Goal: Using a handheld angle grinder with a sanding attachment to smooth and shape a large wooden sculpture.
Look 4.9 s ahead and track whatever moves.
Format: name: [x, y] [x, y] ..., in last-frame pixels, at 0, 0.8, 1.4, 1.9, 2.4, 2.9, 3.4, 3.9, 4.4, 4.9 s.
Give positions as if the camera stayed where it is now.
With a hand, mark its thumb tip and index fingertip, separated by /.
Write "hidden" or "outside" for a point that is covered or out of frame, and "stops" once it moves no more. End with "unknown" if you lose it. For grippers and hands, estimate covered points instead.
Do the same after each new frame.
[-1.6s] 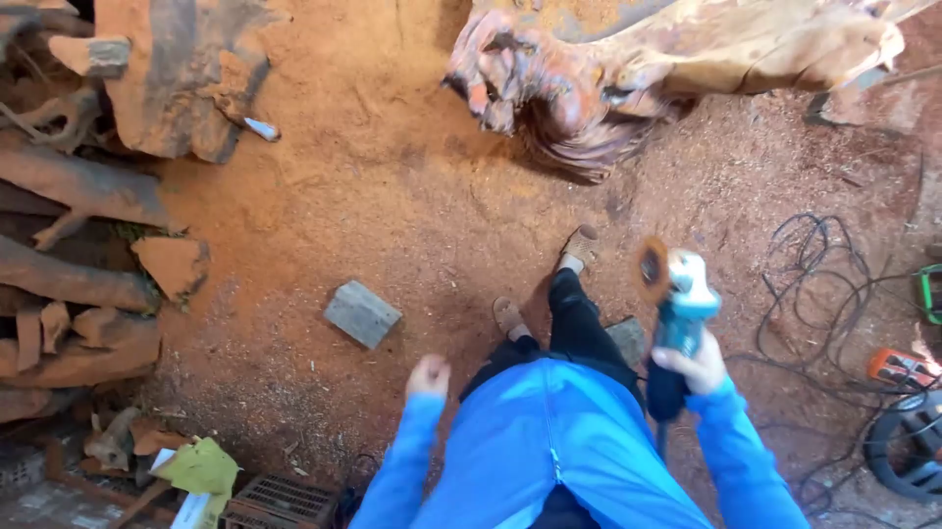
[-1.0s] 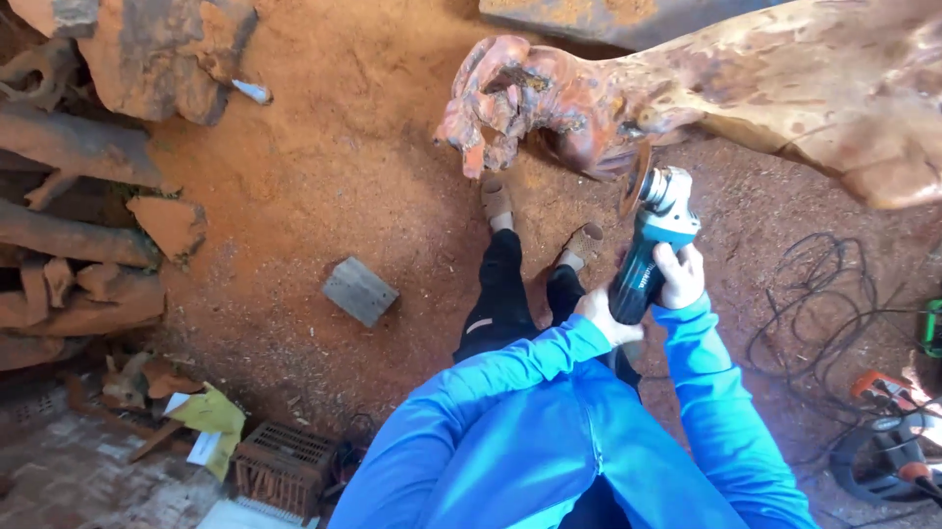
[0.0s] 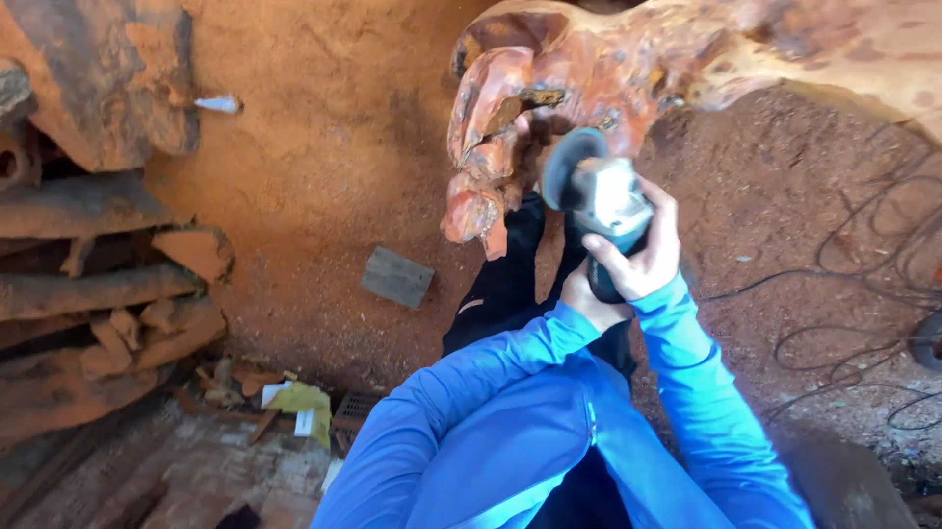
teal corded angle grinder: [608, 217] [546, 137] [564, 136] [593, 110] [592, 70] [613, 25] [604, 34] [525, 133] [617, 58] [599, 78]
left hand: [638, 325]/[620, 275] [645, 222]/[620, 186] [641, 201]/[621, 174] [663, 203]/[643, 177] [669, 186]/[645, 157] [696, 132]/[658, 110] [688, 127]/[649, 109] [643, 225]/[609, 197] [667, 183]/[654, 167] [645, 189]/[626, 166]
right hand: [583, 238]/[645, 175] [517, 184]/[559, 84] [531, 181]/[577, 85] [554, 138]/[609, 49] [541, 90]/outside [572, 37]/outside [578, 39]/outside [538, 141]/[555, 28] [600, 40]/outside [570, 83]/[632, 4]

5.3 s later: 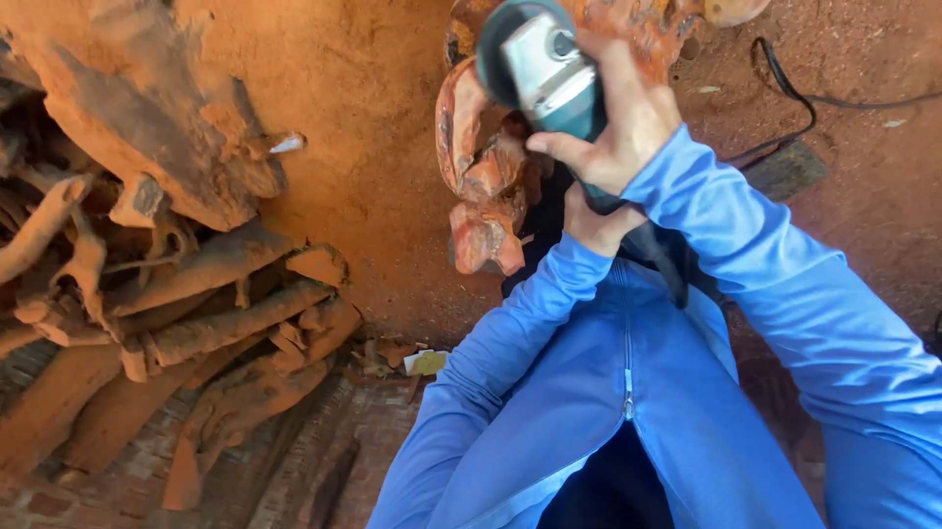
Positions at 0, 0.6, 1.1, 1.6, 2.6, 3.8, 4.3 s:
teal corded angle grinder: [573, 109] [590, 99] [529, 106] [723, 114] [530, 84] [495, 29] outside
left hand: [648, 201]/[632, 167] [671, 193]/[668, 169] [614, 196]/[635, 186] [743, 232]/[731, 213] [632, 177]/[650, 175] [557, 62]/[606, 68] [578, 6]/[609, 25]
right hand: [535, 144]/[580, 41] [555, 113]/[562, 20] [507, 119]/[500, 44] outside [495, 83]/[492, 0] [464, 12]/outside outside

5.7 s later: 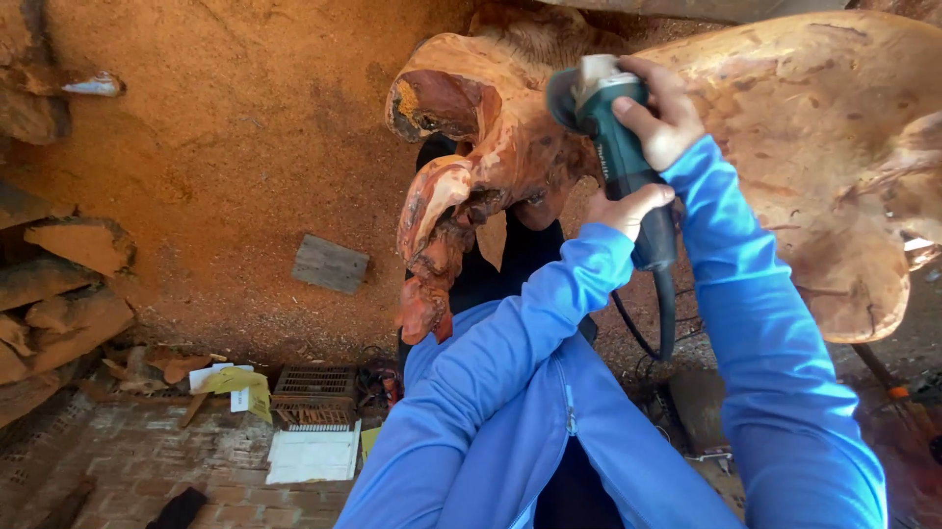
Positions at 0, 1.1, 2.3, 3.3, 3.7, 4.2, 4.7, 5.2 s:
teal corded angle grinder: [618, 132] [575, 82] [578, 106] [587, 158] [589, 172] [667, 159] [599, 173] [621, 126]
left hand: [670, 192]/[665, 193] [622, 96]/[615, 95] [632, 147]/[626, 141] [640, 222]/[629, 214] [630, 239]/[623, 229] [694, 247]/[694, 223] [639, 231]/[633, 208] [668, 172]/[667, 161]
right hand: [622, 106]/[623, 63] [556, 51]/[556, 23] [565, 81]/[569, 45] [590, 152]/[597, 106] [587, 171]/[603, 125] [663, 158]/[690, 121] [589, 159]/[604, 129] [608, 107]/[620, 78]

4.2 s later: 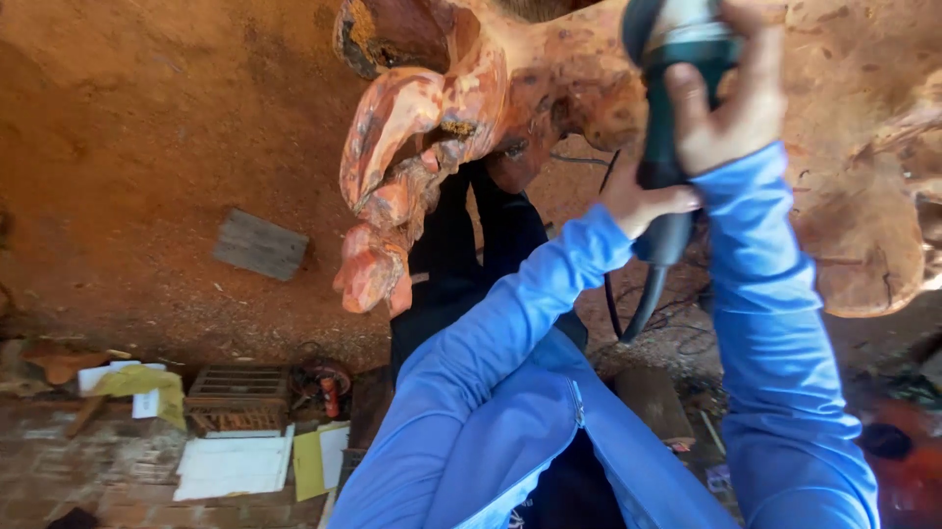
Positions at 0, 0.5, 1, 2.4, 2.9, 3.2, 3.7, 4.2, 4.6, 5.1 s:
teal corded angle grinder: [681, 81] [593, 105] [621, 50] [556, 136] [532, 143] [544, 140] [581, 127] [579, 112] [571, 122] [548, 165]
left hand: [699, 199]/[696, 174] [635, 181]/[625, 158] [671, 111]/[668, 100] [614, 235]/[594, 209] [612, 251]/[590, 216] [620, 244]/[596, 206] [649, 211]/[615, 188] [662, 176]/[633, 163] [653, 189]/[608, 168] [603, 257]/[581, 229]
right hand: [685, 69]/[729, 11] [586, 79]/[607, 40] [609, 20]/outside [539, 139]/[579, 69] [511, 168]/[543, 85] [529, 165]/[555, 84] [571, 121]/[594, 58] [566, 79]/[575, 25] [566, 101]/[578, 52] [546, 177]/[579, 113]

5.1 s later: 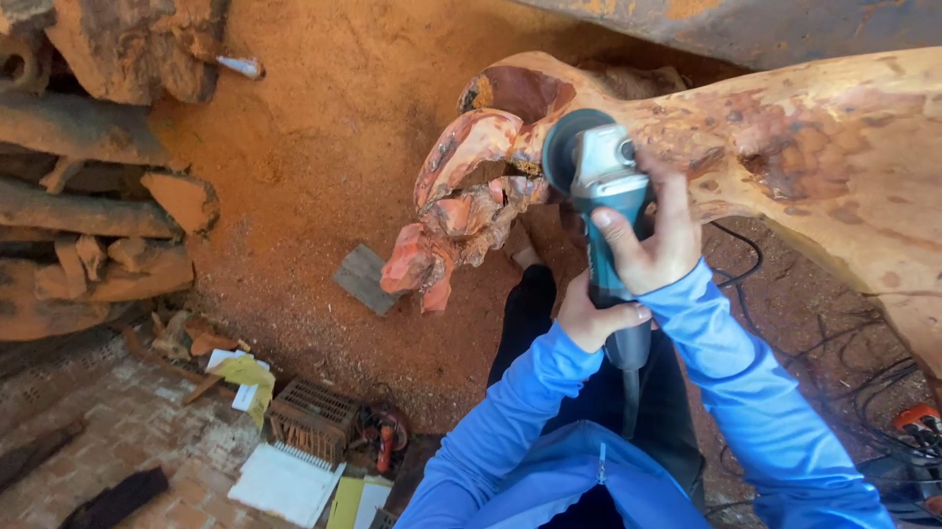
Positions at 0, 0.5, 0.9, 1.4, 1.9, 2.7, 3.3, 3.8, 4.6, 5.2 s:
teal corded angle grinder: [609, 206] [540, 258] [560, 241] [546, 275] [539, 260] [577, 275] [586, 283] [561, 263] [544, 261] [546, 270]
left hand: [663, 320]/[644, 287] [571, 349]/[565, 313] [575, 340]/[576, 305] [563, 350]/[577, 303] [558, 352]/[557, 315] [562, 354]/[566, 321] [572, 328]/[571, 298] [560, 300]/[553, 273] [533, 300]/[535, 283] [525, 305]/[522, 292]
right hand: [598, 208]/[642, 152] [504, 280]/[556, 238] [518, 269]/[574, 232] [501, 306]/[559, 265] [500, 279]/[554, 235] [536, 292]/[613, 269] [569, 314]/[608, 298] [556, 293]/[584, 273] [525, 303]/[566, 291] [513, 307]/[561, 297]

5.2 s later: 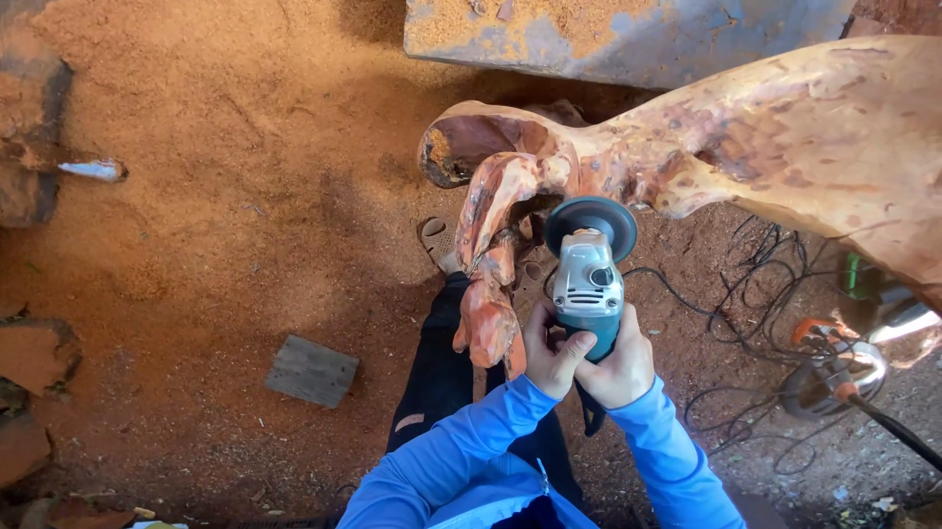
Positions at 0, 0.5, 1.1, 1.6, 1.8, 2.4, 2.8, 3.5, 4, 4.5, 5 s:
teal corded angle grinder: [589, 294] [587, 269] [585, 282] [592, 259] [598, 235] [600, 268] [647, 272] [593, 280] [597, 280] [594, 276] [599, 268]
left hand: [592, 332]/[573, 322] [599, 307]/[572, 303] [566, 358]/[560, 312] [609, 379]/[555, 284] [620, 358]/[566, 259] [612, 381]/[562, 291] [639, 376]/[609, 282] [597, 366]/[574, 287] [593, 361]/[566, 285] [599, 357]/[570, 281] [607, 361]/[575, 284]
right hand: [566, 341]/[603, 316] [563, 317]/[596, 292] [553, 338]/[586, 306] [563, 316]/[600, 288] [570, 292]/[606, 263] [571, 321]/[601, 288] [600, 322]/[633, 295] [569, 325]/[596, 288] [571, 323]/[597, 292] [570, 320]/[596, 286] [578, 323]/[607, 284]

